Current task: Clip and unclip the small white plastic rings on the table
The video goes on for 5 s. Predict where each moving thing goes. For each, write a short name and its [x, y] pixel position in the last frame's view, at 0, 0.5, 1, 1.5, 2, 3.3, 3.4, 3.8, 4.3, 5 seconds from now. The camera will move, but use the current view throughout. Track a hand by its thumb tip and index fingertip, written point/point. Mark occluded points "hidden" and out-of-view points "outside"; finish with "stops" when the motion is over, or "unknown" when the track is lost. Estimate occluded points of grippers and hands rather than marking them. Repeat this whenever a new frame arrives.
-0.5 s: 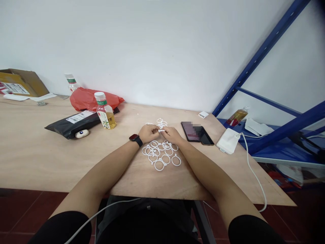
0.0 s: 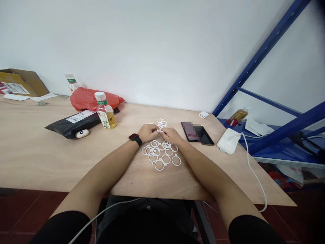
white plastic ring: hidden hidden [159, 139] [160, 131] [161, 132] [158, 128] [154, 127] hidden hidden hidden
white plastic ring: [154, 144] [154, 144] [154, 144] [154, 144] [154, 144] [154, 144] [154, 144] [153, 144] [159, 130] [161, 130]
left hand: [156, 131]/[160, 131] [156, 135]/[158, 137] [157, 138]/[158, 139] [159, 129]/[159, 128] [159, 130]/[161, 130] [156, 127]/[157, 126] [155, 126]/[156, 125] [156, 128]/[156, 127] [153, 124]/[157, 124] [160, 132]/[161, 128]
right hand: [160, 132]/[161, 136] [167, 129]/[161, 123] [165, 127]/[161, 126] [162, 129]/[160, 130] [163, 130]/[161, 130] [164, 130]/[161, 125] [163, 131]/[161, 130] [153, 143]/[153, 141] [162, 129]/[161, 128] [164, 127]/[163, 127]

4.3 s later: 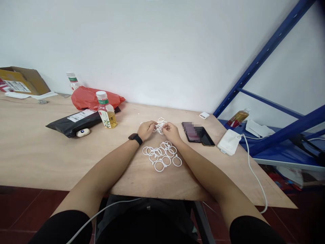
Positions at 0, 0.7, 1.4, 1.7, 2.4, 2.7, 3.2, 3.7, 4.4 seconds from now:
white plastic ring: hidden hidden hidden [163, 145] [163, 144] [163, 144] [160, 132] stops
left hand: [154, 123]/[158, 124] [160, 132]/[162, 128] [159, 128]/[160, 125] [156, 128]/[159, 127] [164, 141]/[160, 140] [160, 142]/[160, 142] [158, 130]/[158, 130] [161, 131]/[161, 131] [162, 130]/[161, 130]

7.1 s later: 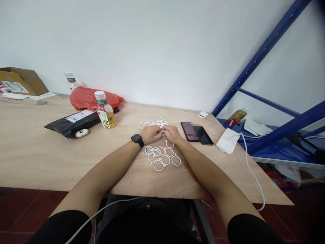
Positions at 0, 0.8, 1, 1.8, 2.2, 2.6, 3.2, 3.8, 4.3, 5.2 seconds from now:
white plastic ring: [170, 144] [163, 133] [159, 133] [158, 130] [155, 127] hidden hidden hidden hidden hidden
white plastic ring: [149, 150] [149, 150] [149, 150] [149, 150] [149, 150] [149, 149] [160, 128] [158, 129] [158, 130] [165, 123]
left hand: [162, 133]/[160, 133] [161, 131]/[161, 131] [158, 130]/[160, 128] [156, 130]/[159, 130] [153, 126]/[158, 120] [153, 124]/[156, 123] [155, 124]/[157, 121] [157, 126]/[158, 125] [158, 126]/[157, 128] [156, 138]/[157, 138]
right hand: [165, 131]/[161, 133] [164, 131]/[163, 131] [161, 131]/[161, 132] [159, 132]/[157, 132] [161, 129]/[158, 128] [149, 146]/[150, 145] [160, 128]/[161, 127] [160, 125]/[159, 128] [162, 128]/[159, 128] [168, 126]/[163, 120]

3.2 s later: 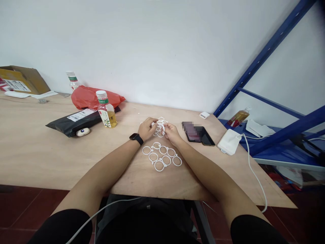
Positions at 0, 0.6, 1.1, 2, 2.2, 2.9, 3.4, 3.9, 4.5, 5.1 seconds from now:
white plastic ring: [161, 128] [159, 129] [160, 130] [166, 123] hidden hidden hidden hidden hidden hidden
white plastic ring: [156, 146] [156, 146] [156, 146] [156, 146] [156, 146] [158, 144] [160, 134] [157, 127] hidden hidden
left hand: [156, 124]/[158, 121] [158, 126]/[159, 125] [159, 126]/[158, 128] [157, 138]/[158, 138] [158, 141]/[160, 141] [158, 142]/[160, 141] [158, 132]/[159, 133] [156, 125]/[158, 124] [155, 126]/[158, 123] [161, 128]/[160, 129]
right hand: [161, 128]/[163, 127] [162, 125]/[161, 128] [164, 128]/[161, 128] [169, 126]/[165, 120] [167, 126]/[164, 122] [164, 128]/[161, 126] [162, 128]/[159, 130] [163, 127]/[160, 129] [159, 134]/[155, 129] [162, 131]/[160, 131]

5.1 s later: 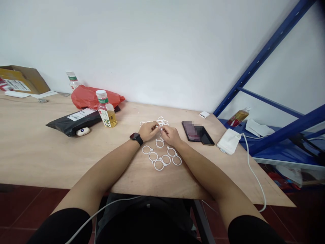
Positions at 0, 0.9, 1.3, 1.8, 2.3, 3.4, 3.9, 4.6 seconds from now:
white plastic ring: [160, 143] [160, 143] [160, 143] [159, 142] [161, 133] [160, 132] [159, 131] [154, 125]
left hand: [160, 127]/[159, 128] [163, 128]/[159, 132] [157, 125]/[155, 124] [158, 127]/[159, 128] [159, 130]/[162, 127] [157, 129]/[162, 128] [157, 128]/[162, 128] [153, 124]/[157, 121]
right hand: [161, 131]/[159, 130] [166, 128]/[162, 126] [161, 139]/[157, 139] [159, 140]/[157, 140] [162, 129]/[161, 129] stops

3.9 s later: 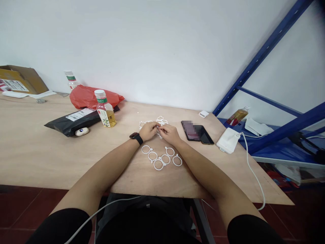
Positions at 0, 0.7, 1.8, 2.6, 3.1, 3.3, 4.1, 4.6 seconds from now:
white plastic ring: [159, 131] [154, 124] hidden hidden hidden hidden hidden hidden
white plastic ring: [145, 149] [145, 149] [159, 132] [160, 132] [162, 131] [163, 126] hidden hidden
white plastic ring: [170, 151] [170, 151] [170, 151] [170, 151] [170, 151] [170, 151] [166, 130] [161, 129]
left hand: [156, 128]/[162, 128] [153, 123]/[156, 121] [159, 128]/[161, 128] [161, 130]/[159, 131] [163, 131]/[160, 132] [162, 129]/[160, 124] [162, 129]/[162, 129] [159, 125]/[161, 121]
right hand: [160, 129]/[157, 130] [160, 128]/[159, 128] [160, 130]/[161, 129] [163, 130]/[162, 128] [165, 129]/[163, 130] [168, 126]/[166, 123] [167, 124]/[165, 124] [162, 126]/[161, 128]

